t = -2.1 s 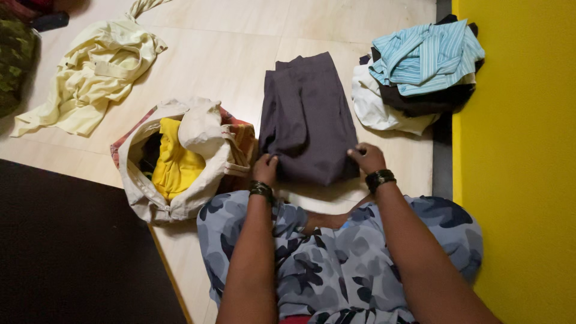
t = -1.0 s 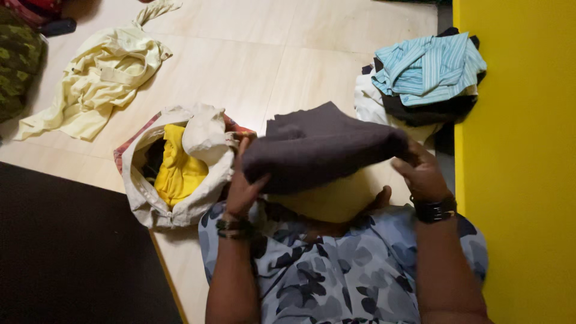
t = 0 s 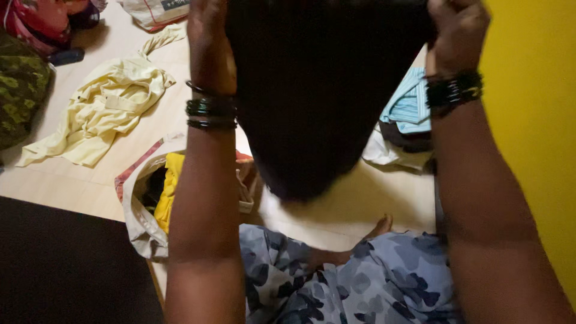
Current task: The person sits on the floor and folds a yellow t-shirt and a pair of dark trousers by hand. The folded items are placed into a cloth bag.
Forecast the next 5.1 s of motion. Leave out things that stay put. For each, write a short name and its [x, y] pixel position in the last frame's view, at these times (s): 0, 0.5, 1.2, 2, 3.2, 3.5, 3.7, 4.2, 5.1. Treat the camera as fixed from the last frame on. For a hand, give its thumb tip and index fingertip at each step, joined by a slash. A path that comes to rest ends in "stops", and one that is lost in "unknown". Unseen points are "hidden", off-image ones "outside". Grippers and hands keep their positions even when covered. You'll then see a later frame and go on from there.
dark trousers: [320, 86] [319, 140] [318, 151] [316, 156] stops
left hand: [213, 1]/outside [280, 171]/[276, 167] [287, 198]/[275, 189] [284, 203]/[271, 195] [274, 202]/[269, 198] [295, 196]/[288, 186] [311, 207]/[306, 183] [311, 210]/[304, 186] [310, 209]/[303, 188]
right hand: [433, 15]/[437, 6] [374, 165]/[366, 163] [359, 195]/[362, 190] [350, 188]/[358, 186] [359, 198]/[364, 192] [340, 188]/[347, 169] [329, 197]/[333, 175] [334, 202]/[339, 182] [335, 200]/[339, 183]

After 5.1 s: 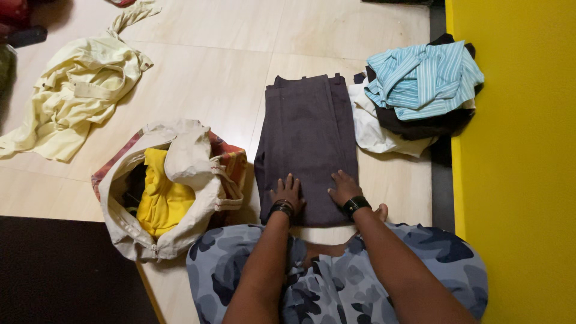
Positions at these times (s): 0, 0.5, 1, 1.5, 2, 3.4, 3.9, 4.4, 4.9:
left hand: [305, 201]/[297, 179] [310, 180]/[299, 160] [311, 180]/[297, 161] [311, 180]/[298, 162] [311, 179]/[297, 162] [303, 177]/[284, 163] [301, 182]/[282, 162] [285, 188]/[260, 180] [282, 191]/[256, 182]
right hand: [330, 191]/[334, 173] [310, 183]/[321, 164] [314, 181]/[322, 163] [315, 184]/[322, 165] [316, 184]/[322, 164] [323, 168]/[331, 149] [336, 178]/[342, 160] [331, 212]/[334, 180] [348, 223]/[337, 186]

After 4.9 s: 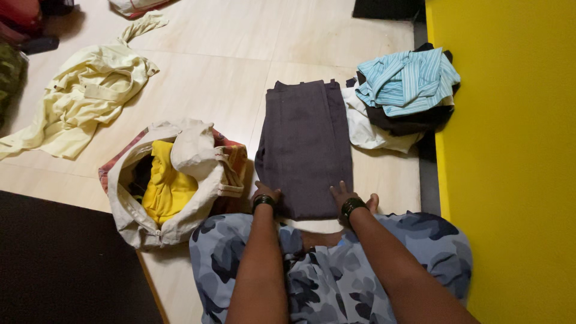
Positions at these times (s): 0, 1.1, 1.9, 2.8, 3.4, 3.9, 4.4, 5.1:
dark trousers: [304, 149] [305, 142] [304, 140] [313, 165] [314, 169] [315, 158] stops
left hand: [279, 191]/[254, 183] [268, 170]/[272, 168] [255, 167]/[263, 169] [268, 204]/[268, 192] [265, 195]/[264, 187] [267, 153]/[249, 141] [276, 165]/[264, 161] [283, 167]/[270, 160]
right hand: [342, 221]/[331, 186] [342, 184]/[340, 179] [351, 185]/[351, 177] [368, 186]/[362, 179] [363, 173]/[359, 164] [363, 121]/[375, 107] [361, 155]/[372, 157] [357, 151]/[364, 144]

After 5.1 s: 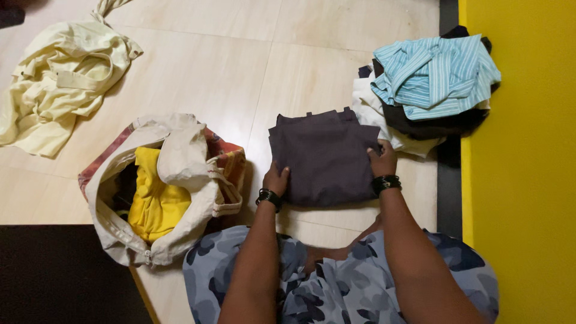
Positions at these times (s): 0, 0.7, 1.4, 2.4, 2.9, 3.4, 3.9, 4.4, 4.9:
dark trousers: [325, 159] [318, 155] [318, 166] [318, 166] [318, 166] [318, 166] [321, 179] [319, 186] [323, 185]
left hand: [288, 166]/[274, 158] [302, 169]/[287, 147] [305, 183]/[290, 163] [309, 173]/[298, 151] [309, 174]/[299, 153] [303, 175]/[293, 158] [274, 164]/[259, 162] [274, 159]/[274, 171] [269, 157]/[279, 157]
right hand: [369, 149]/[377, 141] [345, 152]/[357, 134] [334, 173]/[342, 152] [332, 167]/[341, 146] [332, 169]/[341, 147] [341, 162]/[351, 143] [357, 156]/[372, 151] [351, 156]/[351, 159] [361, 157]/[353, 156]

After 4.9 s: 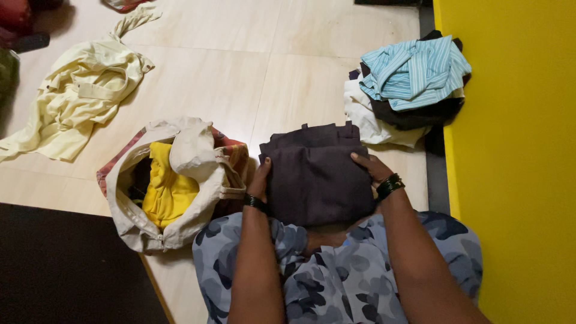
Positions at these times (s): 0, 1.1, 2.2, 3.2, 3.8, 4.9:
dark trousers: [317, 176] [322, 190] [322, 183] [316, 161] [318, 166] [317, 171]
left hand: [267, 159]/[277, 159] [272, 207]/[274, 184] [270, 192]/[265, 176] [290, 191]/[288, 167] [283, 196]/[281, 185] [321, 183]/[315, 164]
right hand: [354, 155]/[347, 155] [375, 186]/[366, 170] [375, 174]/[367, 156] [327, 192]/[325, 172] [334, 190]/[340, 176] [310, 178]/[317, 159]

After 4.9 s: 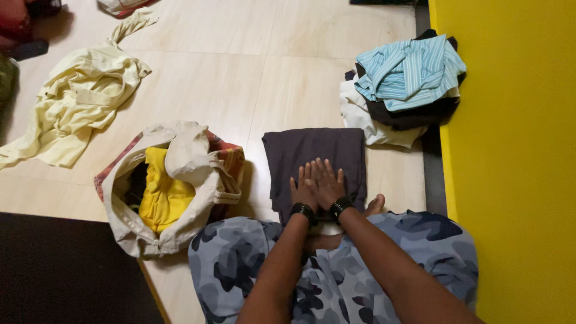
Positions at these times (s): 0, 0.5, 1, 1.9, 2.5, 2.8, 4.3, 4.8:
left hand: [319, 186]/[313, 166] [318, 200]/[309, 176] [319, 202]/[309, 178] [321, 202]/[308, 179] [323, 204]/[308, 180] [323, 205]/[308, 180] [275, 180]/[267, 190] [276, 179]/[267, 190]
right hand: [307, 181]/[315, 161] [314, 189]/[318, 175] [315, 194]/[319, 177] [321, 195]/[318, 178] [325, 197]/[318, 178] [325, 197]/[317, 178] [349, 173]/[370, 172] [344, 175]/[359, 176]

